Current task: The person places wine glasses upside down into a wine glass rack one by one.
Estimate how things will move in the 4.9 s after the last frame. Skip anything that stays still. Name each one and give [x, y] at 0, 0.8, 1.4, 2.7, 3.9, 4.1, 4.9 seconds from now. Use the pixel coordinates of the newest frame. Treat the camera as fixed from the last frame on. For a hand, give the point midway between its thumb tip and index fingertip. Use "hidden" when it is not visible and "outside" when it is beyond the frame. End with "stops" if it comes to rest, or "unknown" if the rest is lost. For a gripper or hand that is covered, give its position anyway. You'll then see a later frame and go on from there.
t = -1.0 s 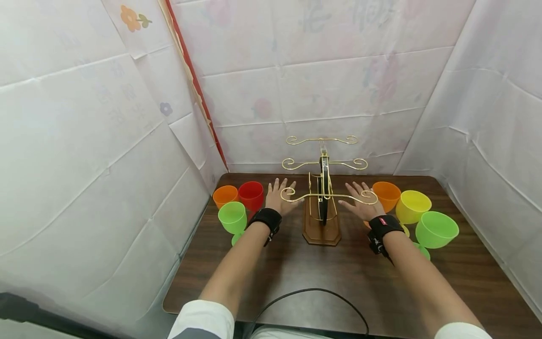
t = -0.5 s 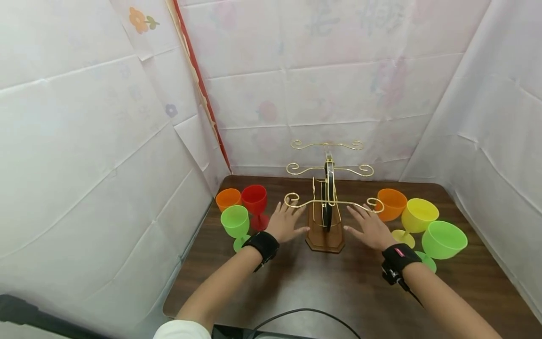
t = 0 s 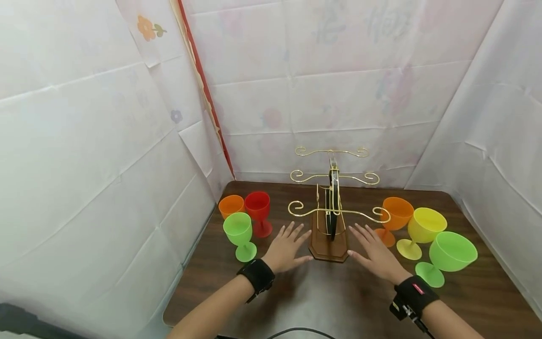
green plastic wine glass: [239, 232] [239, 232] [239, 232] [236, 230] [278, 232] [295, 237] [343, 246]
left hand: [305, 245] [270, 227] [216, 228] [229, 231] [271, 235] [288, 238] [334, 248]

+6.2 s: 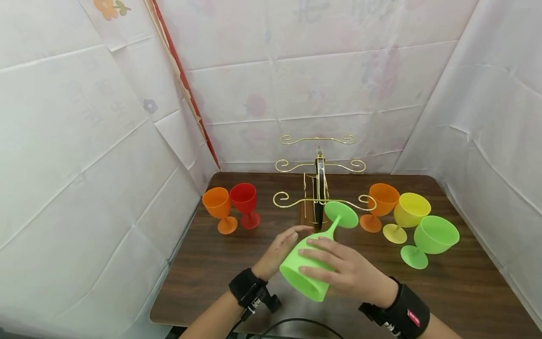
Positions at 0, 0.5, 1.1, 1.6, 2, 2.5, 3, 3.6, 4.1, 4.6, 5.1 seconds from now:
green plastic wine glass: [312, 263] [311, 265] [304, 257] [307, 241] [309, 241] [313, 237] [309, 238] [279, 227] [263, 217] [267, 213] [279, 214]
left hand: [299, 233] [308, 247] [298, 237] [297, 231] [301, 236] [299, 238] [299, 246] [269, 231] [255, 219] [258, 216] [270, 218]
right hand: [299, 277] [296, 288] [309, 293] [309, 240] [305, 240] [308, 237] [304, 241] [305, 221] [306, 214] stops

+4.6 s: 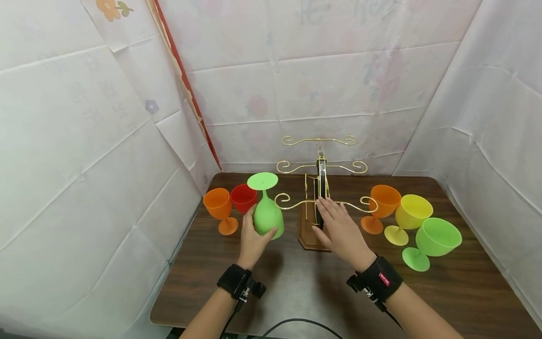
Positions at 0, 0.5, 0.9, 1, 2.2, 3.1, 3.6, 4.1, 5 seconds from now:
green plastic wine glass: [268, 214] [280, 215] [287, 215] [289, 216] [281, 217] [286, 220] stops
left hand: [259, 217] [271, 219] [279, 218] [281, 219] [273, 220] [279, 223] [279, 223] [278, 223] [216, 215]

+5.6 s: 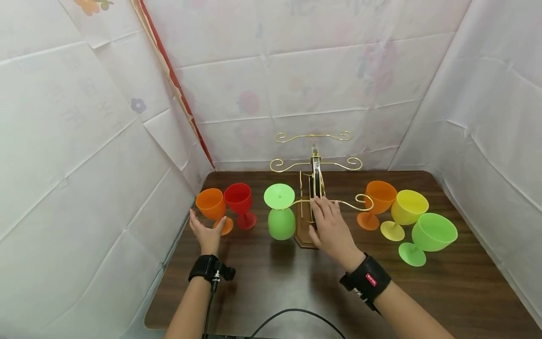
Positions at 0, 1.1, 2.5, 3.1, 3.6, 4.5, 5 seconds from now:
orange plastic wine glass: [213, 206] [212, 208] [206, 226] [221, 238] [257, 243] [308, 244] [312, 247]
left hand: [199, 213] [203, 209] [197, 226] [213, 240] [248, 246] [295, 245] [293, 248]
right hand: [304, 214] [304, 214] [303, 215] [304, 215] [304, 215] [307, 242] [307, 247]

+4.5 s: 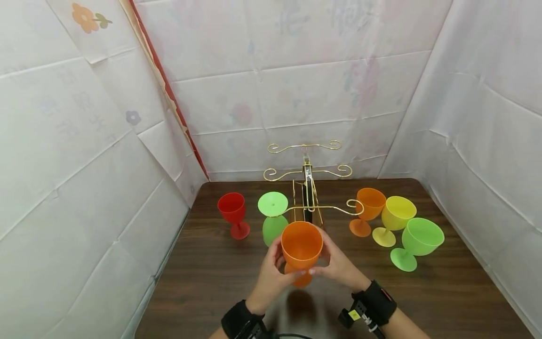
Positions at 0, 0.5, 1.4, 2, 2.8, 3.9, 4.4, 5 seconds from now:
orange plastic wine glass: [302, 249] [305, 251] [298, 278] [295, 274] [295, 261] [294, 255] [269, 256] [241, 243]
left hand: [290, 250] [287, 253] [290, 260] [283, 256] [280, 251] [285, 262] [260, 261] [231, 249]
right hand: [301, 247] [301, 252] [286, 292] [288, 287] [295, 251] [291, 258] [293, 231] [293, 218]

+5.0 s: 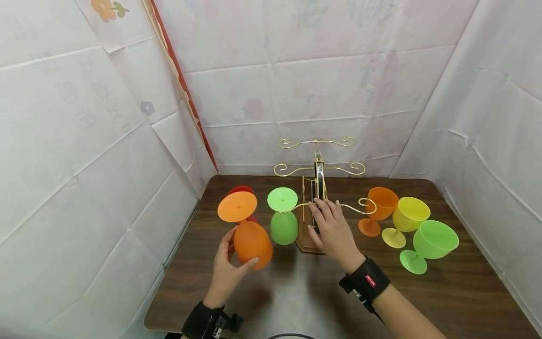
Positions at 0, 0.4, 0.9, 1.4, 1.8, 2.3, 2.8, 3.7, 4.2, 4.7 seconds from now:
orange plastic wine glass: [250, 237] [247, 222] [249, 198] [258, 185] [266, 181] [272, 179] [280, 181] [284, 183] [277, 183] [278, 183]
left hand: [240, 243] [237, 225] [239, 201] [251, 188] [258, 185] [263, 184] [270, 188] stops

